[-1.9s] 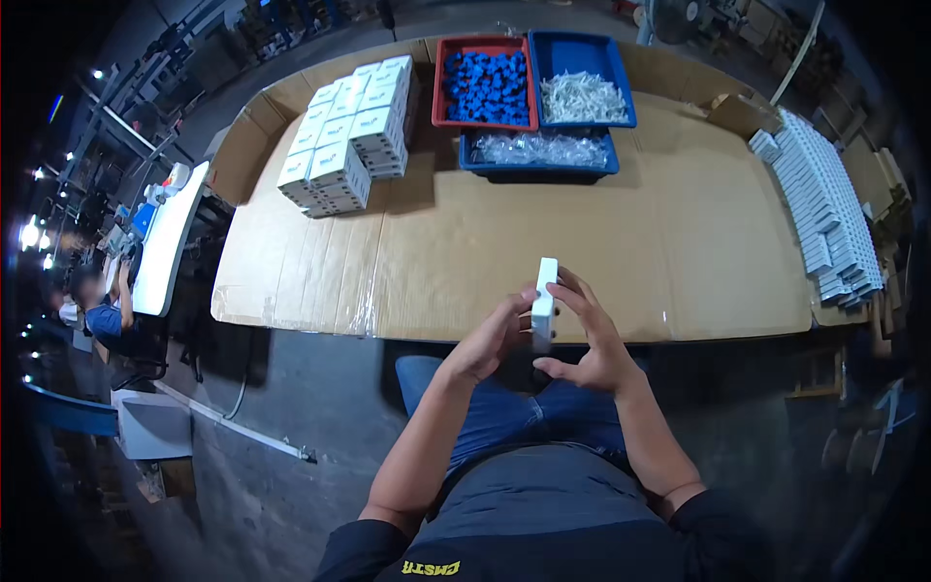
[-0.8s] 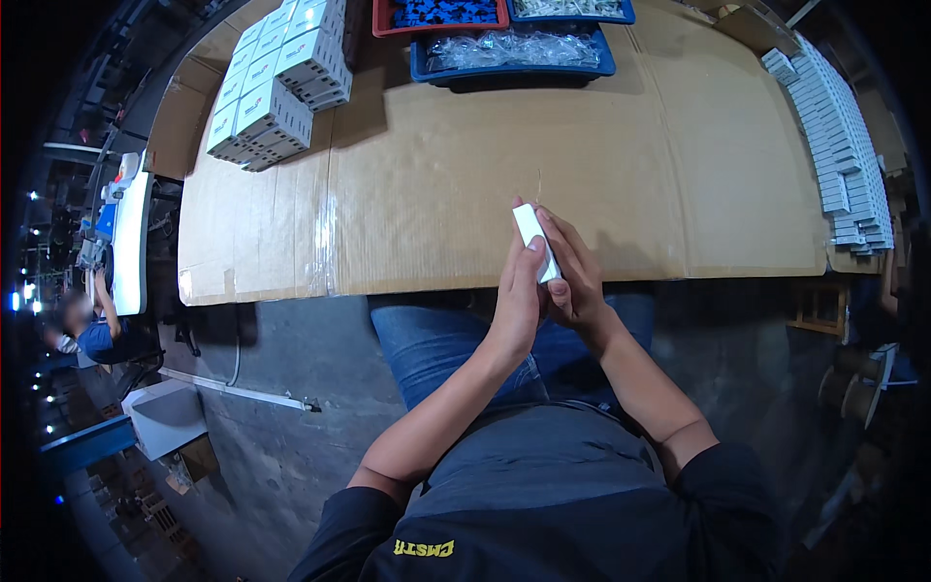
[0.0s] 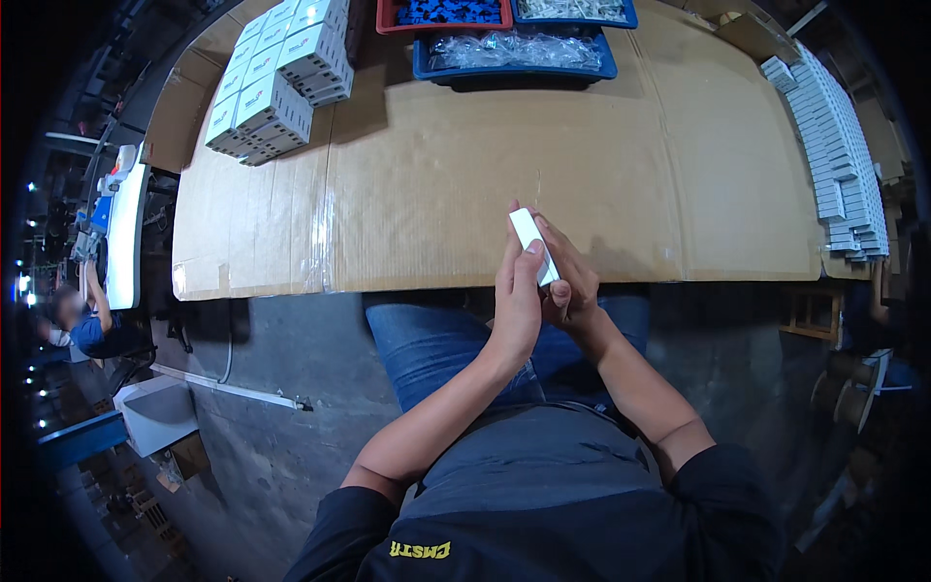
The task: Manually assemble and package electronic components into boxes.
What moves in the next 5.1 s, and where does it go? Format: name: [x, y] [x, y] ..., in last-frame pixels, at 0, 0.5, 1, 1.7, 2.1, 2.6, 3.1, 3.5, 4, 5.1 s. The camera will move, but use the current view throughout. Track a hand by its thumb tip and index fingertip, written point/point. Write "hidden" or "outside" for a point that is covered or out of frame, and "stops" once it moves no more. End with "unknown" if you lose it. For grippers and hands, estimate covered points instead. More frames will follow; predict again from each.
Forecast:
white square plastic housing base: [531, 246] [527, 246] [526, 251] [515, 238] [497, 233] [499, 240] [496, 243] [504, 250] [489, 252] [493, 279]
white square plastic cover: [541, 244] [539, 246] [538, 250] [525, 237] [508, 231] [511, 238] [510, 239] [515, 241] [500, 251] [509, 276]
left hand: [528, 241]/[521, 212] [524, 245]/[517, 213] [520, 248]/[507, 210] [521, 245]/[486, 205] [511, 241]/[472, 196] [518, 260]/[471, 201] [520, 266]/[471, 203] [538, 285]/[463, 202] [513, 271]/[471, 205] [503, 309]/[479, 234]
right hand: [562, 283]/[538, 218] [561, 283]/[535, 219] [562, 288]/[533, 222] [537, 270]/[528, 222] [524, 273]/[515, 232] [529, 279]/[516, 238] [531, 277]/[516, 236] [532, 238]/[505, 228] [506, 259]/[491, 228] [516, 288]/[492, 248]

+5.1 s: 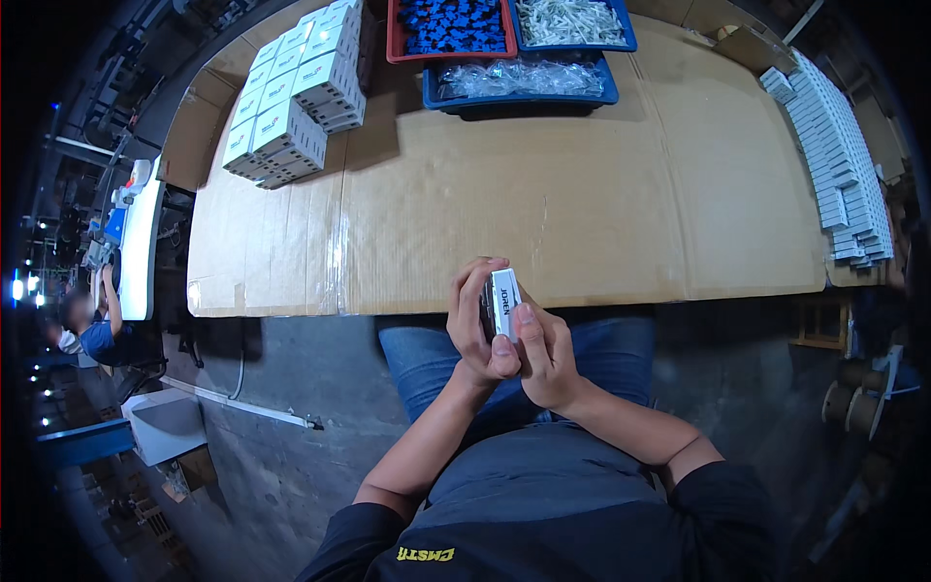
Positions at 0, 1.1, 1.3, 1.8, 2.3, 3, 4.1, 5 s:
white square plastic housing base: [502, 304] [502, 315] [501, 315] [477, 269] [524, 286] [528, 289] [499, 259] [497, 264]
white square plastic cover: [516, 301] [516, 310] [517, 310] [493, 273] [542, 283] [545, 285] [513, 254] [510, 259]
left hand: [511, 332]/[488, 262] [511, 344]/[489, 274] [510, 345]/[487, 273] [462, 301]/[458, 227] [502, 267]/[549, 273] [515, 275]/[553, 282] [500, 260]/[517, 248] [504, 266]/[520, 257]
right hand: [523, 313]/[501, 274] [525, 318]/[498, 283] [526, 316]/[498, 282] [506, 332]/[507, 254] [524, 332]/[526, 252] [551, 329]/[540, 250] [534, 292]/[527, 253] [529, 289]/[521, 258]

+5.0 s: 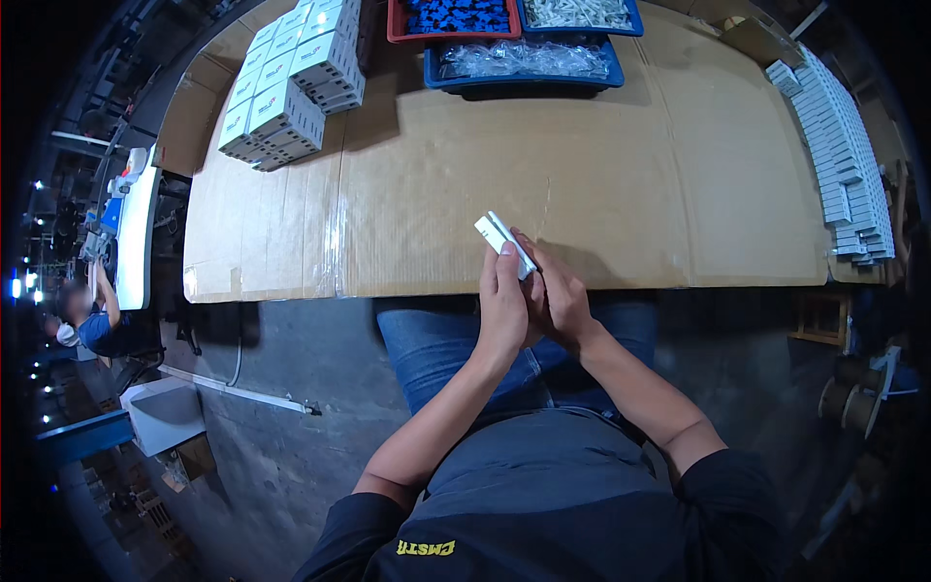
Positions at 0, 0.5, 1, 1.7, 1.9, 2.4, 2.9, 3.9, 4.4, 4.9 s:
white square plastic housing base: [499, 244] [493, 244] [488, 247] [520, 244] [506, 247] [484, 250] [477, 255] [495, 280] [494, 299] [500, 303]
white square plastic cover: [512, 240] [507, 242] [501, 243] [529, 240] [517, 244] [497, 252] [492, 255] [505, 279] [506, 295] [513, 296]
left hand: [506, 247]/[522, 238] [496, 243]/[519, 254] [483, 249]/[505, 242] [536, 287]/[493, 206] [492, 250]/[482, 209] [476, 264]/[466, 215] [468, 279]/[462, 219] [515, 340]/[483, 230] [488, 358]/[483, 248] [497, 357]/[488, 251]
right hand: [531, 271]/[523, 239] [527, 271]/[518, 238] [531, 274]/[513, 238] [547, 243]/[525, 239] [526, 269]/[523, 234] [507, 292]/[508, 246] [507, 296]/[504, 252] [490, 289]/[498, 247] [504, 301]/[499, 254] [518, 302]/[502, 257]

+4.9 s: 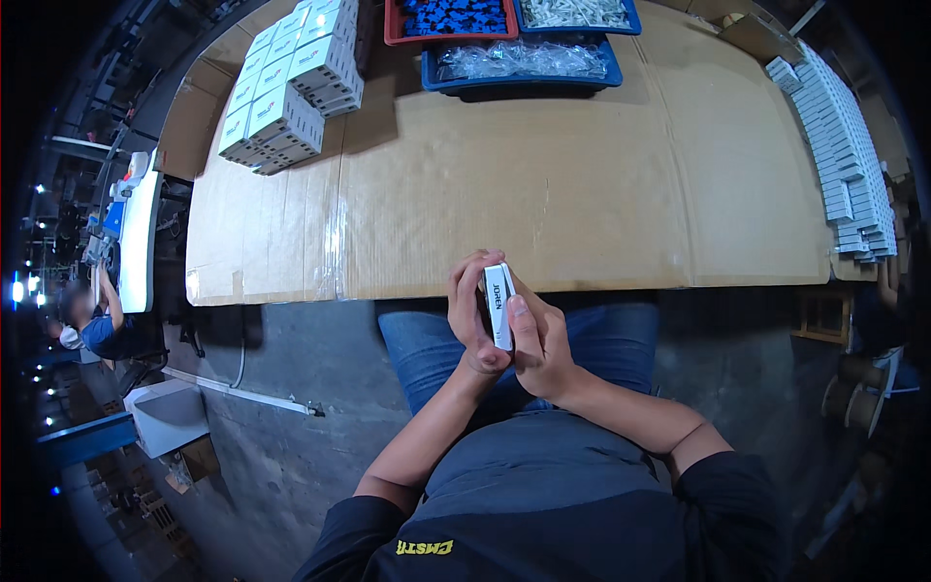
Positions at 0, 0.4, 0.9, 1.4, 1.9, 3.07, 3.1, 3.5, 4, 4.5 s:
white square plastic housing base: [498, 306] [491, 270] [510, 279] [516, 280] [523, 251] [500, 256] [500, 257] [488, 255] [492, 250] [522, 244]
white square plastic cover: [511, 298] [506, 268] [526, 275] [536, 277] [533, 246] [513, 252] [512, 252] [499, 250] [499, 243] [530, 240]
left hand: [494, 360]/[486, 253] [484, 314]/[483, 221] [478, 253]/[530, 247] [496, 263]/[539, 259] [539, 260]/[503, 219] [498, 252]/[527, 263] [496, 252]/[526, 262] [484, 251]/[512, 249] [470, 232]/[504, 240] [546, 283]/[495, 204]
right hand: [516, 304]/[500, 259] [530, 271]/[508, 240] [517, 326]/[517, 248] [524, 326]/[527, 243] [583, 244]/[535, 212] [530, 278]/[521, 244] [529, 278]/[520, 245] [529, 272]/[515, 237] [553, 239]/[533, 235] [550, 242]/[532, 235]

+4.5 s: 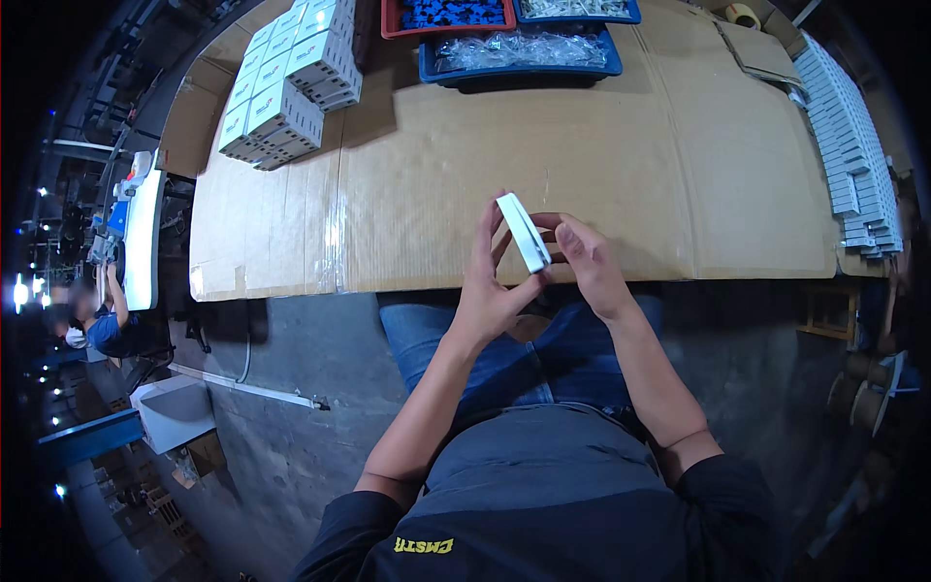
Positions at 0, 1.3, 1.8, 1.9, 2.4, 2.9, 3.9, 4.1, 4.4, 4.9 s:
white square plastic housing base: [521, 234] [481, 244] [487, 258] [486, 260] [485, 272] [491, 274] [503, 234] [502, 241] [512, 249] [499, 211]
white square plastic cover: [529, 230] [493, 242] [497, 256] [496, 257] [497, 267] [504, 268] [520, 228] [519, 233] [542, 217] [576, 175]
left hand: [546, 274]/[494, 195] [485, 257]/[466, 203] [498, 286]/[466, 216] [497, 309]/[464, 219] [483, 300]/[467, 228] [481, 293]/[481, 231] [518, 243]/[515, 222] [516, 244]/[514, 227] [513, 246]/[510, 221] [513, 244]/[463, 182]
right hand: [549, 232]/[532, 225] [517, 271]/[505, 236] [493, 268]/[492, 236] [490, 269]/[494, 238] [493, 282]/[481, 275] [509, 270]/[495, 246] [531, 259]/[527, 223] [539, 251]/[530, 234] [569, 218]/[555, 237] [605, 191]/[597, 188]

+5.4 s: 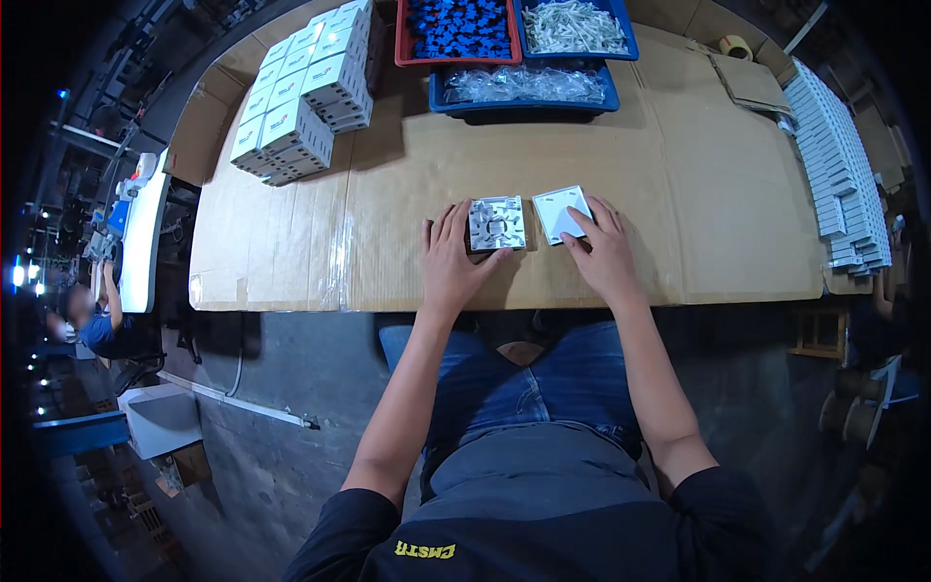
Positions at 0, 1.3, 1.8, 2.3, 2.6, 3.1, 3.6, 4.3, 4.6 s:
small clear plastic bag: hidden [587, 91] [581, 84] [554, 200] [547, 216] [528, 228] [545, 215] [533, 225] [543, 233]
left hand: [506, 253]/[466, 202] [503, 246]/[469, 206] [484, 236]/[458, 206] [530, 187]/[534, 187] [516, 195]/[523, 205] [488, 207]/[507, 221] [537, 237]/[527, 237] [536, 238]/[532, 236] [547, 250]/[540, 245]
right hand: [569, 237]/[574, 211] [583, 94]/[588, 92] [592, 84]/[590, 83] [578, 204]/[574, 200] [574, 222]/[570, 219] [566, 231]/[559, 228] [566, 231]/[565, 226] [546, 243]/[547, 236] [560, 233]/[564, 225]

